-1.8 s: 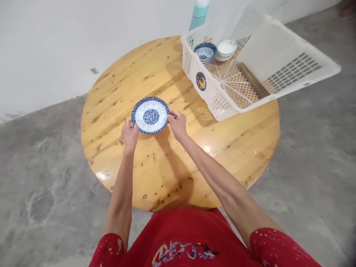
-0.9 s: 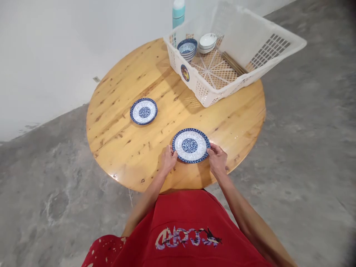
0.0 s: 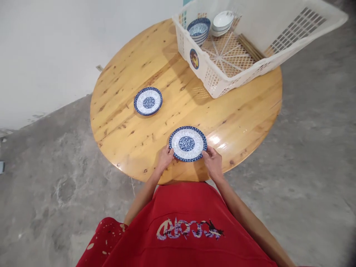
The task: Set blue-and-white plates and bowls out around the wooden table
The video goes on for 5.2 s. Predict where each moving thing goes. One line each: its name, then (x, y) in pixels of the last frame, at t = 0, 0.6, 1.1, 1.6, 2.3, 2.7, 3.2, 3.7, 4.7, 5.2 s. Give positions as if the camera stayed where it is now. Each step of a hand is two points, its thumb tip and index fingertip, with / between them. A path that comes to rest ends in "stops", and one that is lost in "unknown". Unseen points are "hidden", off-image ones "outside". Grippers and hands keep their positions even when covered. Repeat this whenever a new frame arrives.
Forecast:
left hand: (172, 150)/(170, 153) (172, 149)/(172, 153) (172, 147)/(172, 150) (171, 144)/(172, 146) (152, 150)/(154, 152) (149, 158)/(151, 160) (164, 161)/(166, 162) (153, 163)/(154, 164) (139, 102)/(139, 103) (139, 98)/(139, 101)
right hand: (202, 151)/(201, 147) (201, 152)/(200, 148) (201, 150)/(200, 149) (198, 146)/(197, 146) (215, 172)/(214, 172) (204, 183)/(205, 182) (208, 195)/(208, 193) (205, 194)/(205, 191) unknown

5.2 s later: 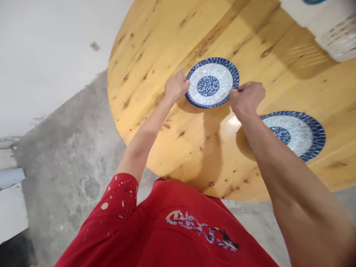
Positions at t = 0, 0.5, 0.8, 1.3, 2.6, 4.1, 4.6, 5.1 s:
blue-and-white patterned plate: (210, 83) (206, 106) (173, 134) (163, 126) (170, 137) stops
left hand: (188, 79)/(186, 83) (176, 104)/(174, 108) (153, 125)/(152, 129) (149, 116)/(147, 119) (155, 128)/(152, 131) (165, 90)/(162, 95) unknown

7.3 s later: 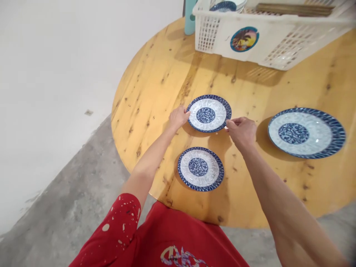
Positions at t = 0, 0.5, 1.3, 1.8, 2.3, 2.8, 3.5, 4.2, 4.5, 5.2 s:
blue-and-white patterned plate: (208, 113) (209, 114) (141, 173) (110, 168) (133, 130) (140, 119) (139, 111) (138, 113) stops
left hand: (188, 113)/(186, 114) (188, 111)/(188, 113) (130, 163)/(130, 166) (107, 160)/(107, 161) (127, 123)/(129, 124) (135, 111)/(136, 112) (138, 103)/(138, 104) (139, 106)/(139, 107) (137, 104)/(136, 107) (135, 103)/(134, 104)

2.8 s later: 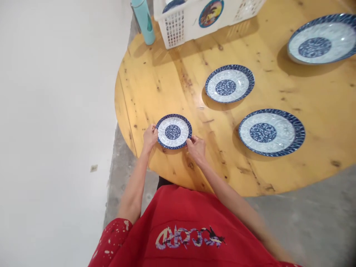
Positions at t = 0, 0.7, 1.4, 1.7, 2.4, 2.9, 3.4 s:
blue-and-white patterned plate: (174, 131) (165, 126) (166, 128) (166, 129) (166, 129) (166, 129) (169, 127)
left hand: (156, 131)/(158, 130) (153, 122)/(154, 123) (156, 124)/(156, 125) (153, 124)/(153, 127) (149, 124)/(149, 126) (150, 127)/(150, 129) unknown
right hand: (188, 140)/(186, 143) (180, 137)/(178, 139) (183, 138)/(180, 141) (188, 145)/(186, 149) (199, 160)/(199, 156) (206, 165)/(205, 161) (180, 140)/(178, 144)

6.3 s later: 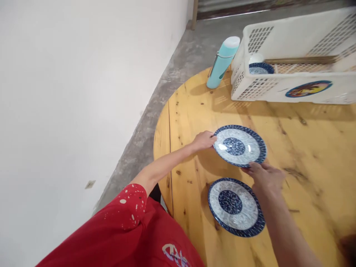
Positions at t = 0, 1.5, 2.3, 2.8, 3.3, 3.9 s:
blue-and-white patterned plate: (238, 146) (194, 122) (198, 122) (194, 123) stops
right hand: (247, 163)/(249, 163) (195, 138)/(194, 138) (196, 137)/(195, 136) (194, 138)/(193, 138) (193, 137)/(192, 139) (193, 133)/(190, 139)

